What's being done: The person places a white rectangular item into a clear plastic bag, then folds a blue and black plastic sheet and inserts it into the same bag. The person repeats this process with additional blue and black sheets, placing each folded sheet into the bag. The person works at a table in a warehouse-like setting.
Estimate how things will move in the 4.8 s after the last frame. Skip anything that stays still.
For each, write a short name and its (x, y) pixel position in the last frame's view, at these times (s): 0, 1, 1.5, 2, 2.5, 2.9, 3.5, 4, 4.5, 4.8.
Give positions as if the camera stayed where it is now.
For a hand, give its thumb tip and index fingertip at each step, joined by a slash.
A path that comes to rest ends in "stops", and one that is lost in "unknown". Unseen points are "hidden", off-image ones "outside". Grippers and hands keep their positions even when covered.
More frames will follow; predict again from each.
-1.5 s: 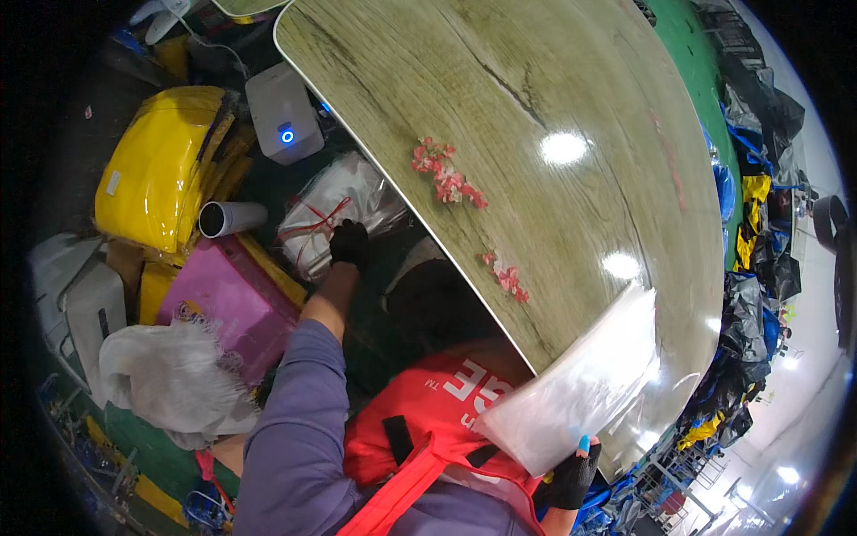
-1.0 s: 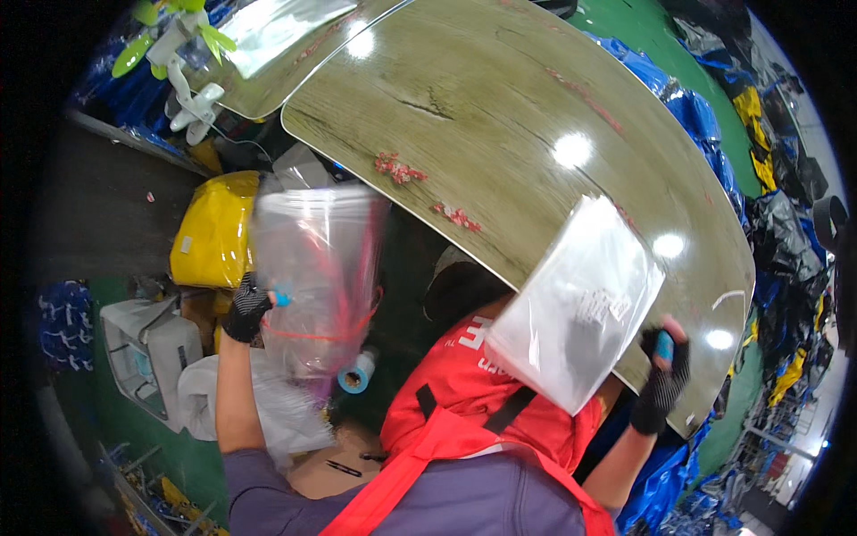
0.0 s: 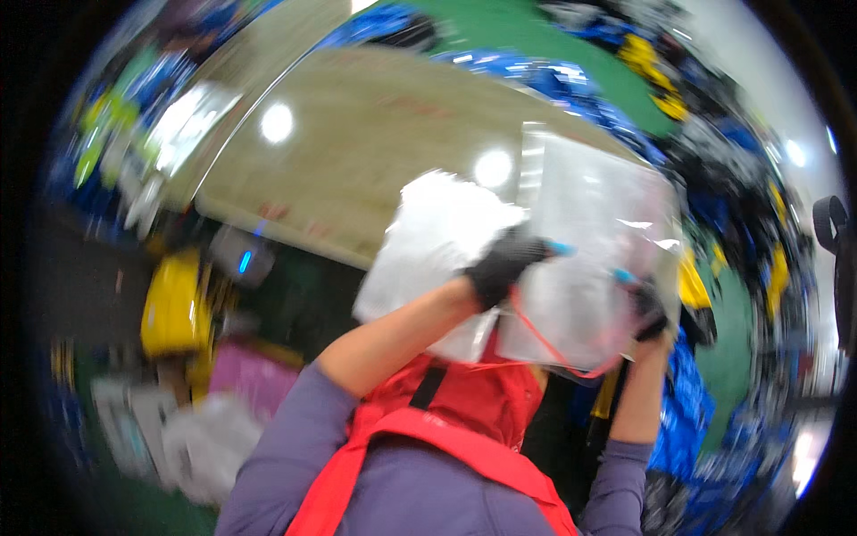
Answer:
stack of clear plastic bags: (428, 257) (444, 272) (349, 271) (302, 307) stops
bundle of clear bags with pink seal strips: (589, 248) (583, 256) (583, 262) (583, 262) (583, 262) (579, 263) (542, 259) (499, 213) (470, 267) (475, 267)
red tie string: (542, 342) (601, 294) (587, 296) (587, 296) (587, 296) (590, 290) (555, 275) (565, 354) hidden hidden
left hand: (557, 259)/(557, 258) (405, 301)/(408, 299) (345, 341)/(347, 334) (314, 323)/(308, 325) (296, 334)/(286, 333) (258, 264)/(238, 252) (531, 225)/(525, 214) (475, 193)/(479, 192) (422, 307)/(443, 295) (376, 277)/(407, 283)
right hand: (633, 286)/(629, 279) (540, 312)/(537, 327) (399, 331)/(419, 299) (390, 335)/(389, 311) (446, 336)/(441, 321) (565, 335)/(567, 322) (603, 271)/(614, 266) (571, 409)/(569, 406) (524, 303)/(526, 281) (527, 250)/(535, 253)

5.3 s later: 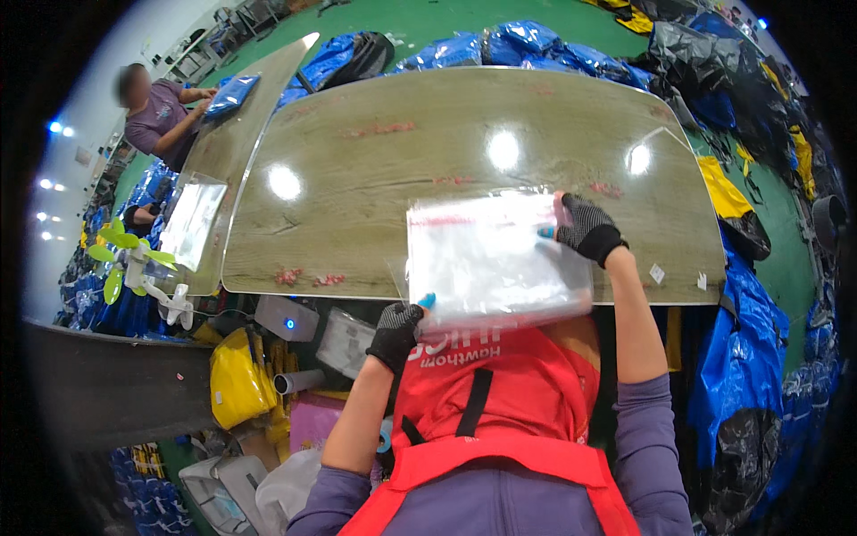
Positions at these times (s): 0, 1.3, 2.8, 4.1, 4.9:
bundle of clear bags with pink seal strips: (498, 261) (541, 256) (321, 228) (311, 227) (297, 223)
left hand: (430, 314)/(431, 306) (522, 298)/(509, 262) (244, 250)/(227, 240) (322, 256)/(307, 226) (305, 256)/(293, 228)
right hand: (543, 232)/(560, 194) (600, 255)/(566, 244) (373, 205)/(377, 204) (387, 207)/(393, 191) (366, 212)/(374, 201)

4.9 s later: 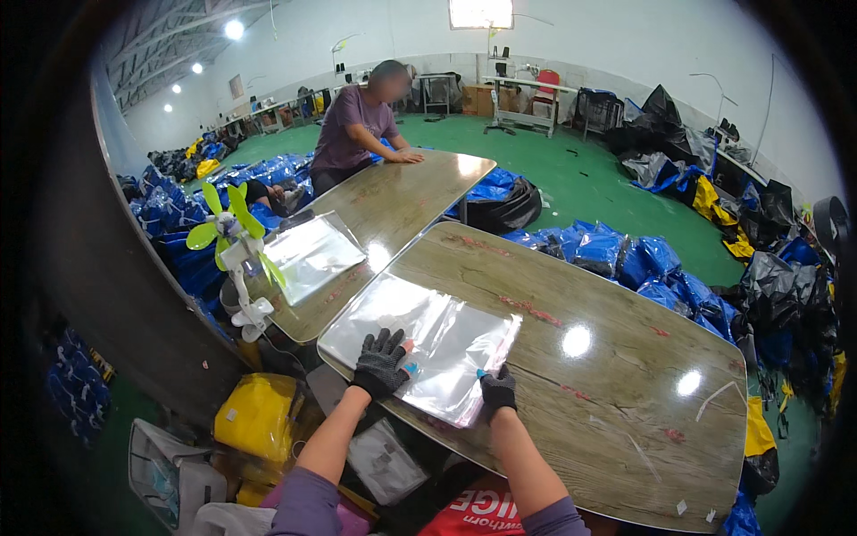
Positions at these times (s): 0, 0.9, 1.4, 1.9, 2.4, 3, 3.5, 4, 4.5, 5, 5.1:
blue and black plastic sheet: hidden hidden (682, 506) (621, 461) (589, 479) (624, 494) (644, 464) (689, 459) (676, 485) (684, 482) (687, 481)
left hand: (405, 372)/(409, 343) (476, 387)/(477, 359) (602, 353)/(610, 369) (527, 398)/(540, 390) (472, 362)/(482, 358) (343, 450)/(343, 435) outside (647, 468)/(670, 432) (654, 469)/(667, 444) (661, 508)/(686, 477) (671, 505)/(686, 478)
right hand: (479, 370)/(488, 362) (731, 532)/outside outside (716, 474)/(727, 465) (722, 509)/(726, 502) (722, 447)/(728, 446) (713, 376)/(719, 374) (721, 460)/(729, 469) (731, 505)/(731, 501) (694, 484)/(685, 493) (689, 482)/(686, 480)

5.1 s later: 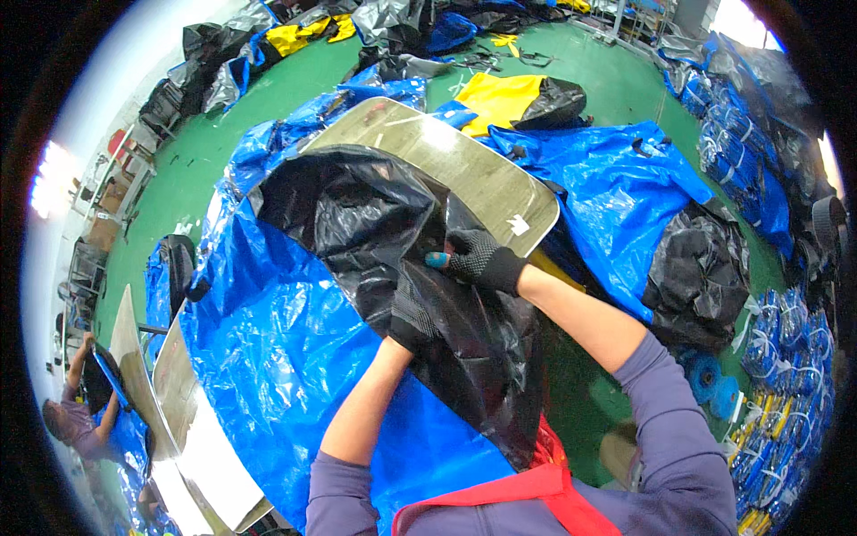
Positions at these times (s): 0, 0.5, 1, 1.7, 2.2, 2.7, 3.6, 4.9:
blue and black plastic sheet: (362, 335) (363, 340) (360, 359) (335, 339) (332, 350) (385, 369) (381, 358) (386, 337)
left hand: (456, 289)/(438, 249) (464, 301)/(445, 256) (513, 487)/(523, 450) (194, 383)/(194, 381) (350, 331)/(326, 293) (338, 322)/(324, 292) (349, 314)/(349, 295) (436, 304)/(425, 250)
right hand: (429, 265)/(439, 253) (488, 236)/(461, 184) (460, 193)/(451, 163) (411, 195)/(408, 163) (318, 181)/(324, 163) (412, 281)/(399, 277) (463, 268)/(435, 269) (508, 300)/(496, 289)

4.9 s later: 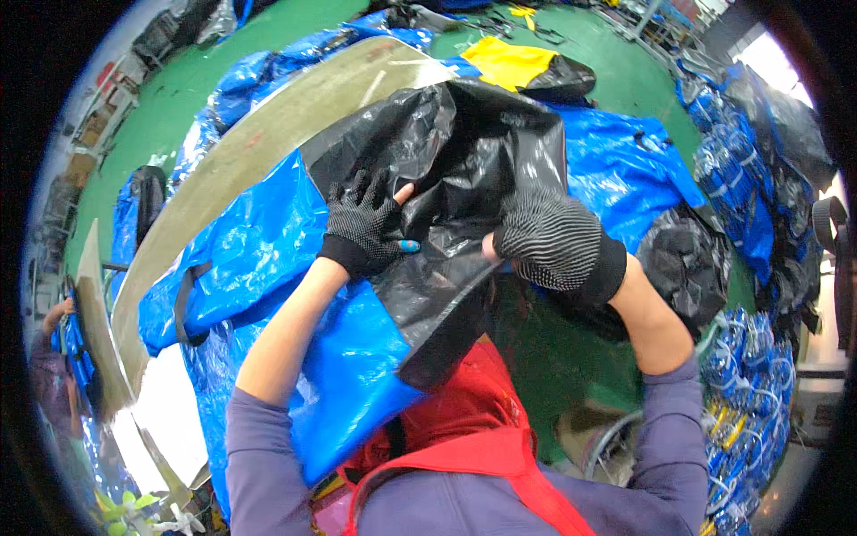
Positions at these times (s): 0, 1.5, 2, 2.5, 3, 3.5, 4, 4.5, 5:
blue and black plastic sheet: (362, 275) (351, 285) (366, 279) (335, 273) (306, 268) (333, 278) (350, 256) (282, 318) (290, 336)
left hand: (417, 247)/(414, 189) (281, 323)/(263, 283) (390, 291)/(406, 250) (269, 347)/(279, 325) (204, 390)/(201, 386) (306, 308)/(279, 264) (413, 241)/(375, 186) (428, 303)/(421, 259) (339, 308)/(319, 266)
right hand: (503, 249)/(492, 236) (450, 216)/(461, 187) (457, 263)/(446, 242) (385, 179)/(410, 163) (389, 167)/(415, 154) (400, 174)/(409, 164) (491, 155)/(495, 129) (345, 289)/(319, 221) (333, 252)/(340, 200)

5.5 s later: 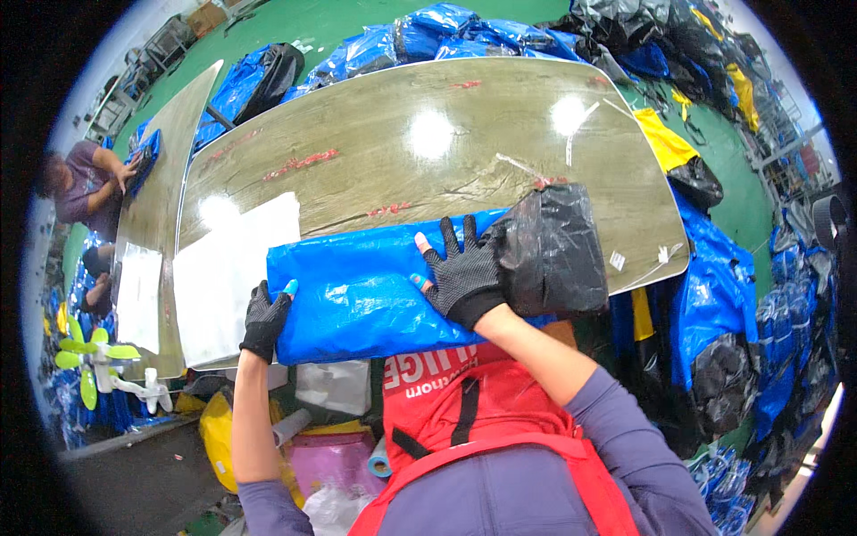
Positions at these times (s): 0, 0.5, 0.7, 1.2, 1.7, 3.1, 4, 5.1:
blue and black plastic sheet: (435, 284) (441, 275) (450, 270) (532, 260) (544, 276) (547, 247) (526, 297) (444, 374)
single clear plastic bag: hidden hidden hidden hidden hidden (346, 245) (371, 246) (442, 250)
left hand: (290, 291)/(264, 279) (276, 284)/(262, 268) (263, 265)/(258, 251) (568, 315)/(588, 265) (583, 302)/(606, 268) (378, 263)/(371, 255) (418, 261)/(415, 258) (372, 323)/(356, 300)
right hand: (420, 279)/(423, 234) (453, 309)/(444, 270) (451, 302)/(446, 260) (444, 325)/(439, 290) (483, 381)/(478, 349) (608, 261)/(589, 249) (580, 287)/(574, 259) (503, 312)/(507, 305)

